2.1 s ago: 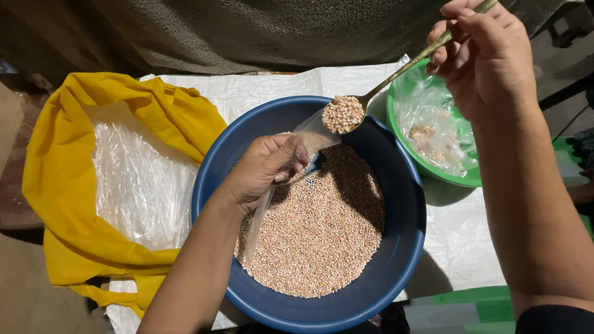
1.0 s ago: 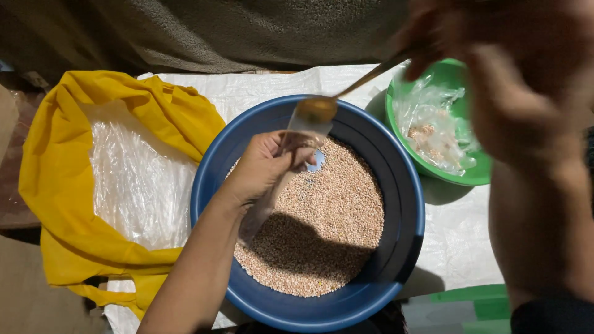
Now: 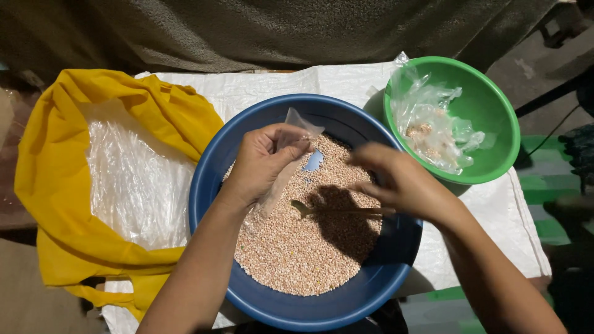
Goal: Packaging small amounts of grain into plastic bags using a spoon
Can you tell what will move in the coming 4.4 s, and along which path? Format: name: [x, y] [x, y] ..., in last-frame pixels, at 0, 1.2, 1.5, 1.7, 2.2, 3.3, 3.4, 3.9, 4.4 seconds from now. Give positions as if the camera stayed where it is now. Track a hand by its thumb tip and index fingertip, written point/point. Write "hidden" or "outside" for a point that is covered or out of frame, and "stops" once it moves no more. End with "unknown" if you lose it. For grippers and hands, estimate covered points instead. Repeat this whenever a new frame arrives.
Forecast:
narrow clear plastic bag: [287, 164] [341, 91] [333, 96] [324, 91] [331, 95] [299, 123] [314, 103] [342, 107] [288, 84]
left hand: [311, 145]/[310, 133] [326, 163]/[335, 171] [317, 154]/[325, 168] [318, 152]/[330, 156] [308, 140]/[317, 168] [306, 136]/[315, 157] [306, 137]/[314, 159] [331, 167]/[332, 178] [262, 91]/[258, 98]
right hand: [352, 188]/[347, 166] outside [396, 14]/outside [296, 142]/[278, 126] [345, 39]/[312, 56] [305, 97]/[291, 114] [314, 77]/[309, 92] [363, 21]/[362, 38] [327, 67]/[324, 76]

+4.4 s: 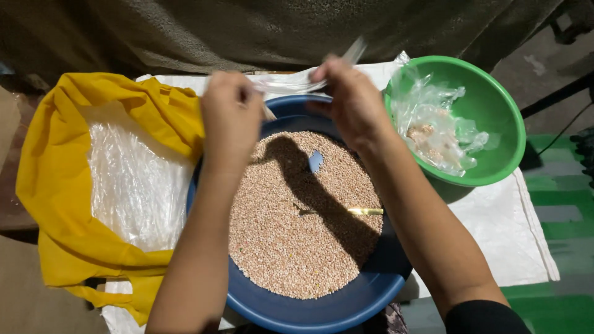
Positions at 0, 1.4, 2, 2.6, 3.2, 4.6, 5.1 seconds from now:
narrow clear plastic bag: [286, 86] [259, 99] [266, 97] [269, 94] [268, 99] hidden hidden
left hand: [259, 93]/[256, 100] [264, 94]/[264, 97] [278, 98]/[271, 98] [274, 95]/[286, 98] [262, 88]/[269, 102] [142, 155]/[108, 157] [97, 136]/[85, 132]
right hand: [325, 69]/[322, 78] [266, 121]/[268, 106] [285, 104]/[284, 102] [289, 106]/[284, 97] [278, 111]/[274, 108] [360, 172]/[357, 163] [359, 172]/[356, 164]

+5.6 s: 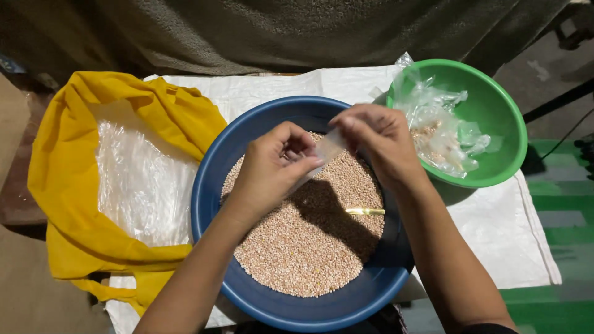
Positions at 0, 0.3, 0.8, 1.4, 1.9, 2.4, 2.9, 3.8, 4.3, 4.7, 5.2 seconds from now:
long gold metal spoon: [347, 212] [347, 212] [334, 212] [339, 189] [318, 175] [369, 117] [367, 112] [367, 115] [365, 123] [366, 123] [371, 119]
narrow clear plastic bag: [327, 148] [316, 135] [238, 216] [241, 216] [248, 208] [250, 218] [244, 228] [238, 233] [235, 234] [235, 232] [252, 215]
left hand: [320, 162]/[313, 144] [265, 155]/[261, 151] [271, 135]/[264, 132] [272, 164]/[270, 147] [267, 155]/[263, 140] [283, 178]/[279, 155] [281, 177]/[285, 156] [286, 187]/[286, 152] [286, 190]/[290, 153] [286, 185]/[288, 147] [285, 172]/[278, 144]
right hand: [342, 123]/[335, 121] [392, 109]/[397, 103] [362, 226]/[360, 211] [366, 186]/[361, 177] [349, 141]/[341, 151] [437, 70]/[417, 81] [433, 60]/[413, 74] [432, 60]/[414, 75] [429, 65]/[411, 80] [426, 71]/[411, 84] [434, 66]/[417, 79]

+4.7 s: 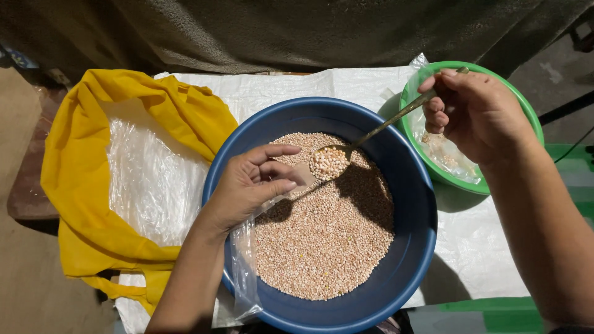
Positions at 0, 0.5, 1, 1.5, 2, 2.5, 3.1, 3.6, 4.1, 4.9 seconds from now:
long gold metal spoon: [381, 127] [386, 123] [389, 117] [384, 118] [383, 118] [380, 120] [379, 119] [375, 113] [409, 86] [420, 147]
narrow clear plastic bag: [244, 235] [262, 218] [260, 221] [259, 224] [256, 228] [258, 228] [258, 229] [257, 230] [269, 201] [288, 164]
left hand: [296, 187]/[299, 150] [295, 175]/[290, 146] [300, 183]/[297, 148] [299, 183]/[297, 175] [297, 181]/[300, 168] [292, 171]/[302, 174] [295, 171]/[306, 179] [304, 187]/[308, 174] [311, 165]/[311, 143] [314, 126]/[307, 105]
right hand: [444, 74]/[427, 88] [452, 69]/[433, 82] [457, 63]/[437, 77] [450, 63]/[432, 79] [449, 64]/[431, 78] [448, 65]/[429, 80] [444, 61]/[425, 78] [436, 50]/[421, 71] [500, 23]/[490, 38] [456, 120]/[440, 124]

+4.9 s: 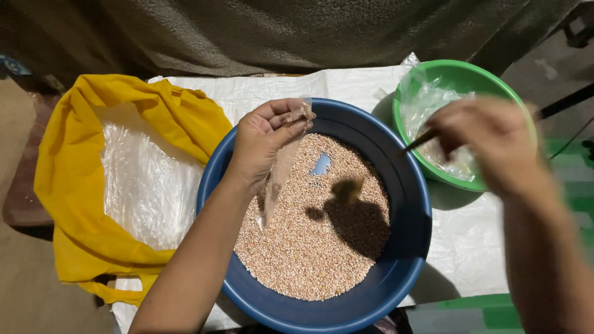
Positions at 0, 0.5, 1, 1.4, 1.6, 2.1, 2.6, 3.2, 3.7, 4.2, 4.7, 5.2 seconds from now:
long gold metal spoon: [413, 146] [339, 200] [338, 192] stops
narrow clear plastic bag: [283, 164] [286, 168] [301, 158] [327, 136] [336, 122] [344, 102] [364, 87] [347, 81] [347, 110] [363, 101] [333, 137] [373, 100]
left hand: [308, 126]/[301, 105] [319, 131]/[312, 111] [320, 133]/[313, 116] [336, 164]/[332, 134] [332, 160]/[342, 154] [339, 180]/[334, 141] [335, 159]/[346, 165] [320, 151]/[329, 151] [330, 146]/[334, 166] [336, 160]/[337, 177] [342, 147]/[340, 170] [335, 146]/[331, 173]
right hand: [447, 118]/[432, 122] [362, 191]/[362, 185] [328, 102]/[336, 106] [356, 103]/[362, 104] [374, 63]/[379, 66] [391, 23]/[396, 36] outside/[430, 6] [303, 138]/[287, 121] [356, 65]/[342, 82] [396, 18]/[382, 42] [340, 59]/[330, 92] outside/[422, 4]

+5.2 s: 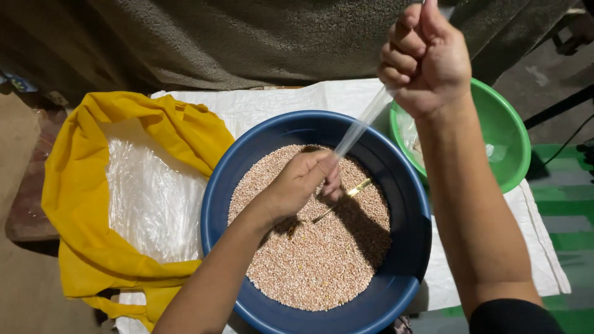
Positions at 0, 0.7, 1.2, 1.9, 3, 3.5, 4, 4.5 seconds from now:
narrow clear plastic bag: [369, 114] [355, 119] [369, 119] [306, 162] [322, 159] [308, 144] [302, 143] [308, 142]
left hand: [334, 159]/[331, 185] [334, 162]/[332, 187] [342, 178]/[333, 196] [293, 136]/[302, 143] [329, 156]/[323, 157] [313, 145]/[306, 131] [304, 139]/[302, 137] [312, 143]/[316, 157]
right hand: outside/[413, 25] [364, 76]/[354, 95] [409, 28]/[396, 65] [314, 163]/[309, 199] [344, 133]/[342, 152] [357, 111]/[335, 124] [299, 160]/[303, 154] [317, 142]/[319, 142]

